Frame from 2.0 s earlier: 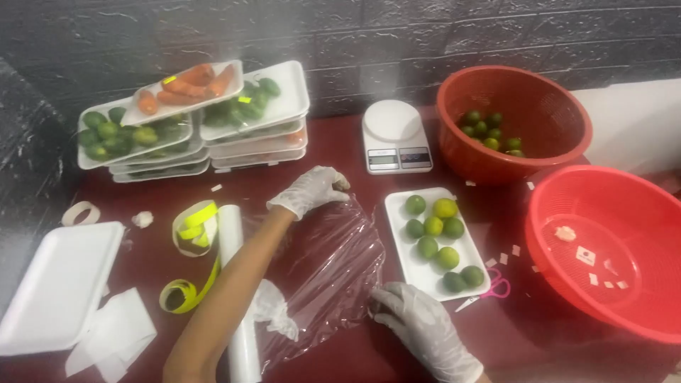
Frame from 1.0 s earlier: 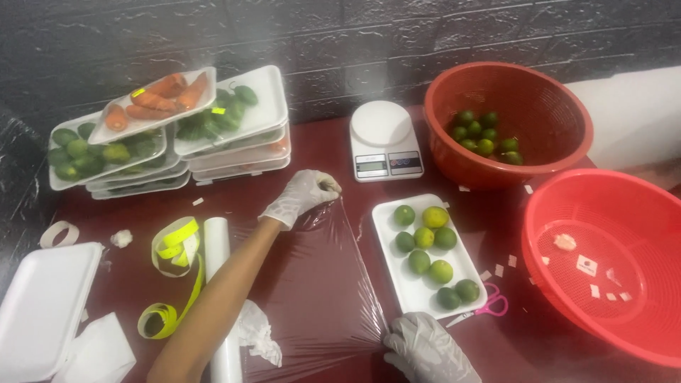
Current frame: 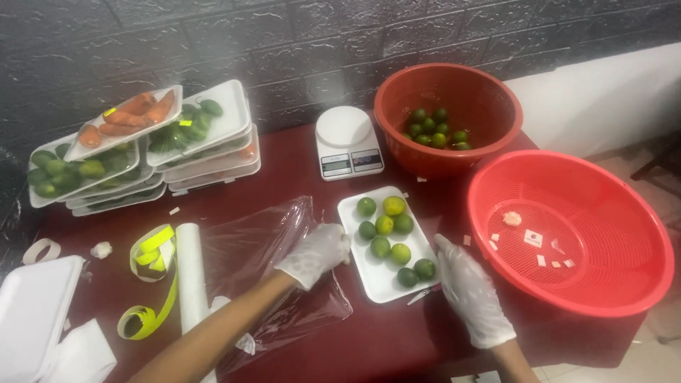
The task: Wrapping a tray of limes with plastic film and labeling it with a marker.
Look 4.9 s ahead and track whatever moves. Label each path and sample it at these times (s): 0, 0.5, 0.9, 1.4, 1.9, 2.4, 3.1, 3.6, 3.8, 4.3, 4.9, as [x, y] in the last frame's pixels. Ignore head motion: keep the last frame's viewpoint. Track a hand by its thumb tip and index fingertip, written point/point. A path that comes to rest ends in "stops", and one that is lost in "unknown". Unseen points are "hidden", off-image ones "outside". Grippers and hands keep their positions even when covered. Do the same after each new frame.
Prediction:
white foam tray of limes: [388, 244] [384, 243] [355, 246] [289, 263] [281, 266] stops
roll of plastic film: [195, 309] [195, 309] [195, 309] [195, 309] [195, 309] [195, 309] [195, 309] [202, 282] [254, 266] [300, 258] [326, 245]
left hand: [345, 238]/[346, 255] [347, 240]/[347, 245] [313, 246]/[317, 244] [255, 260]/[252, 269] [251, 277]/[247, 275] [236, 258]/[222, 259] [219, 287]/[184, 275] [211, 255]/[201, 234] [267, 243]/[245, 224] [282, 252]/[279, 234] [296, 262]/[271, 229]
right hand: [460, 273]/[444, 249] [409, 249]/[416, 244] [387, 252]/[392, 244] [320, 267]/[327, 260] [316, 269]/[322, 264] [319, 261]/[326, 256] [269, 301]/[248, 244] [271, 292]/[249, 241] [263, 249]/[255, 215] [276, 249]/[294, 234] [298, 230]/[312, 224]

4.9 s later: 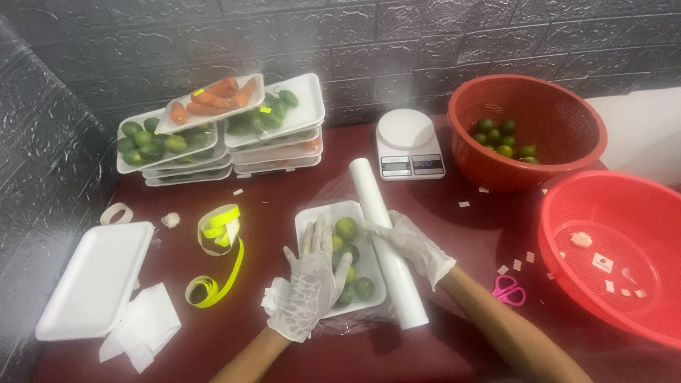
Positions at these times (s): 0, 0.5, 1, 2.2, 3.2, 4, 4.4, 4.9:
roll of plastic film: [387, 243] [408, 241] [406, 248] stops
left hand: [347, 256]/[327, 221] [346, 257]/[326, 222] [346, 259]/[324, 222] [306, 207]/[307, 202] [302, 204]/[304, 200] [350, 199]/[367, 177] [351, 209]/[368, 182] [358, 214]/[371, 208]
right hand: [361, 225]/[369, 221] [390, 208]/[389, 214] [386, 223]/[400, 204] [375, 218]/[393, 196] [379, 221]/[394, 195] [379, 217]/[394, 194] [379, 220]/[392, 205] [384, 222]/[392, 203]

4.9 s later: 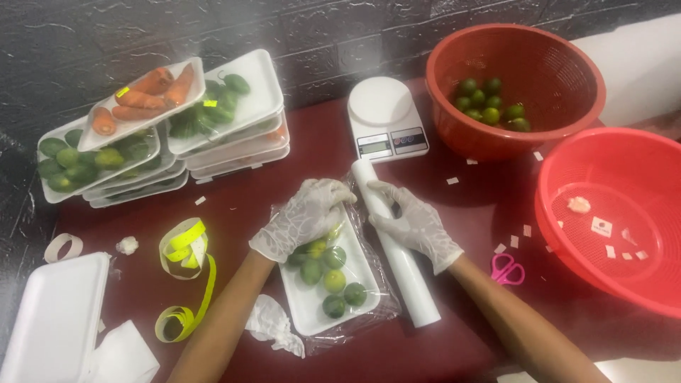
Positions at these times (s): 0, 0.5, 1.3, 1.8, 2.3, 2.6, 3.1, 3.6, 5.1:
roll of plastic film: [394, 242] [392, 241] [389, 240] [388, 241] [388, 243] [388, 243] [388, 242] [379, 254] [379, 254]
left hand: [339, 209]/[353, 201] [342, 222]/[350, 218] [363, 251]/[362, 249] [363, 265]/[358, 265] [372, 293]/[366, 290] [378, 307]/[374, 296] [322, 328]/[348, 309] [317, 353]/[319, 336] [359, 357]/[349, 324]
right hand: [368, 218]/[375, 193] [368, 218]/[375, 198] [365, 219]/[373, 198] [365, 221]/[375, 201] [362, 223]/[376, 205] [362, 222]/[375, 199] [362, 219]/[375, 192] [371, 329]/[366, 320] [381, 327]/[369, 314]

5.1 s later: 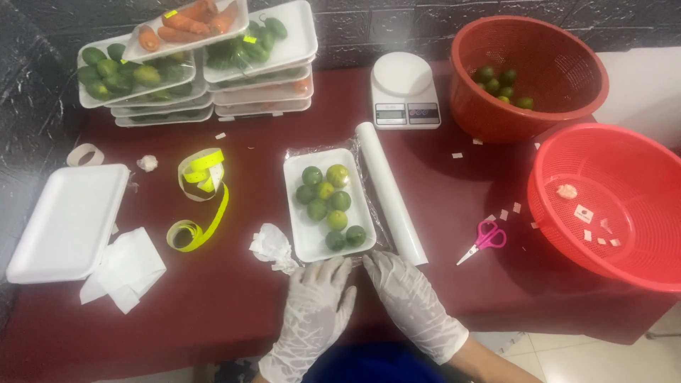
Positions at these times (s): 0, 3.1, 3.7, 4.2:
roll of plastic film: [390, 194] [390, 194] [390, 194] [375, 179]
left hand: [353, 287]/[348, 258] [283, 166]/[285, 150] [282, 163]/[284, 148] [270, 178]/[269, 154]

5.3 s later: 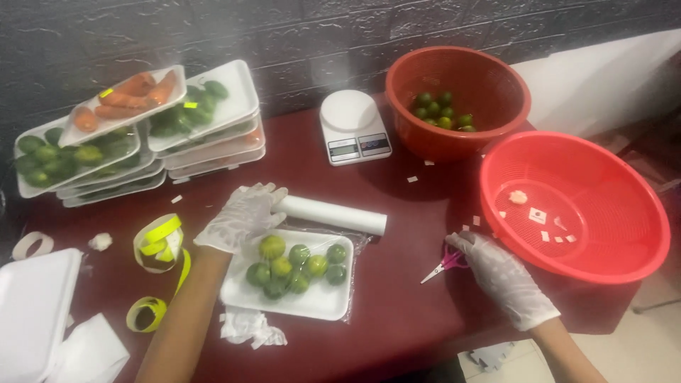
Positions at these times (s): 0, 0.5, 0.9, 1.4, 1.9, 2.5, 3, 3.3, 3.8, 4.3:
pink-handled scissors: [445, 263] [434, 275] [415, 246] [403, 239] [390, 230] [376, 227] [371, 221] [358, 220] [356, 222] [333, 216]
left hand: [284, 215]/[285, 190] [281, 205]/[287, 189] [281, 204]/[289, 188] [286, 205]/[285, 186] stops
right hand: [469, 256]/[452, 237] [453, 272]/[431, 269] [428, 252]/[422, 231] [410, 250]/[402, 228] [403, 231]/[393, 232] [385, 223]/[382, 224] [387, 219]/[376, 215] [366, 219]/[363, 219] [368, 228]/[362, 215] [351, 210]/[346, 216]

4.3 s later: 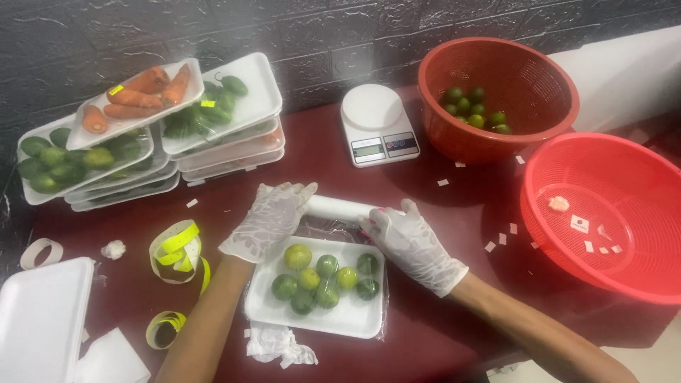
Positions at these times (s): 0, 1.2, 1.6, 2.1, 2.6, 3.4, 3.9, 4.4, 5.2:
roll of plastic film: [347, 212] [339, 209] [343, 209] [344, 209] [344, 208] [341, 205] [342, 203] [337, 198] [334, 194]
pink-handled scissors: [364, 228] [328, 226] [309, 224] [289, 227] [270, 225] [245, 228] [256, 222] [355, 218] [395, 217]
left hand: [309, 207]/[312, 192] [278, 188]/[284, 186] [280, 186]/[278, 188] [280, 185]/[279, 189] [280, 184]/[279, 190] [275, 183]/[276, 194] [279, 182]/[277, 191] [276, 176]/[275, 182] [353, 233]/[359, 227]
right hand: [381, 220]/[376, 227] [354, 232]/[355, 222] [346, 220]/[331, 213] [319, 226]/[312, 210] [308, 212]/[307, 208] [294, 208]/[293, 211] [301, 208]/[294, 208] [390, 214]/[385, 214] [376, 249]/[378, 236]

